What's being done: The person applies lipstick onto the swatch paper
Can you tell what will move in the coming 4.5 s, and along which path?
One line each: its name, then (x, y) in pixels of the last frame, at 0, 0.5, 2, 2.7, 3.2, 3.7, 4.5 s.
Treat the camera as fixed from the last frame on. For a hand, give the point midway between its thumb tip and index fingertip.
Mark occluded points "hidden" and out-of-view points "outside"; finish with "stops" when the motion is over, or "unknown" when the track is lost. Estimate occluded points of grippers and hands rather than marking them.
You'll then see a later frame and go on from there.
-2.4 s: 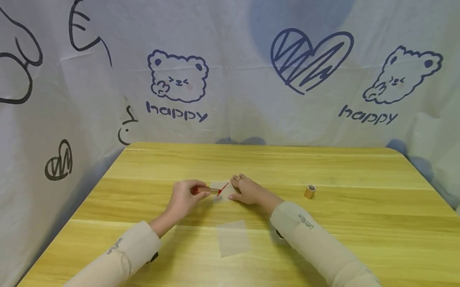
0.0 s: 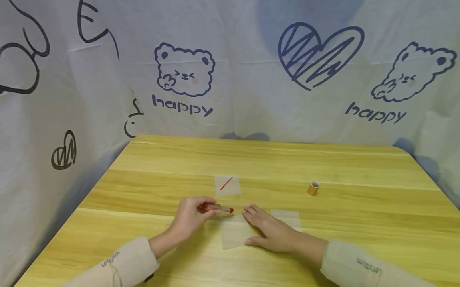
red lipstick in gold tube: (216, 207) (219, 213) (228, 216) stops
left hand: (217, 205) (221, 210) (229, 212) (230, 213) stops

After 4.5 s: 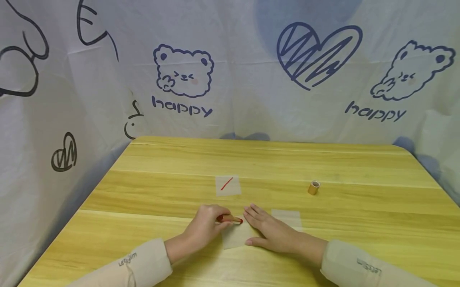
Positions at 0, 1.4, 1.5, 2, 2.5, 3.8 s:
red lipstick in gold tube: (229, 218) (225, 222) (225, 223) (224, 224) (223, 225) (219, 229)
left hand: (230, 216) (227, 220) (226, 220) (225, 221) (225, 223) (221, 227)

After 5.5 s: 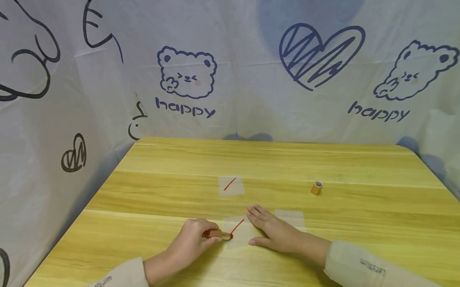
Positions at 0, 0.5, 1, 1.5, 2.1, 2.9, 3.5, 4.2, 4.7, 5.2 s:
red lipstick in gold tube: (218, 234) (217, 235) (216, 236) (214, 236) (214, 230) (225, 219) (244, 212) (262, 206) (271, 206) (277, 206)
left hand: (220, 232) (219, 233) (218, 235) (217, 235) (218, 229) (227, 217) (246, 210) (263, 204) (271, 204) (276, 205)

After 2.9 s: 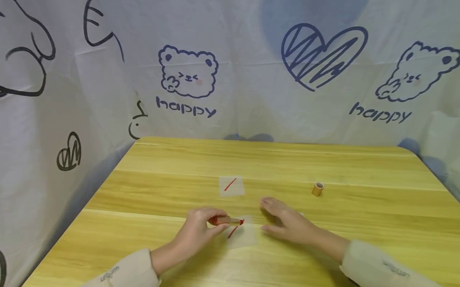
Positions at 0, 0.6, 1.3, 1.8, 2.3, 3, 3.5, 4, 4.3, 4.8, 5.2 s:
red lipstick in gold tube: (226, 220) (245, 213) (263, 206) (272, 206) (278, 207) (286, 210) (288, 212) stops
left hand: (228, 218) (246, 211) (263, 205) (272, 205) (277, 205) (285, 208) (287, 209) (288, 209) stops
right hand: (258, 210) (275, 215) (290, 217) (294, 219) unknown

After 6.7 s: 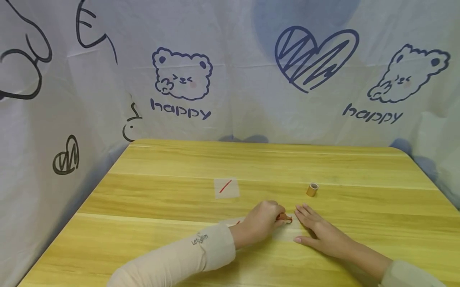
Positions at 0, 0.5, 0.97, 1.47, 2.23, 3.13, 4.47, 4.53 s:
red lipstick in gold tube: (284, 217) (283, 219) (282, 220) (281, 222) (279, 225) (276, 228) (272, 232) (272, 231)
left hand: (281, 215) (280, 217) (279, 218) (278, 219) (275, 222) (273, 226) (270, 230) (269, 230)

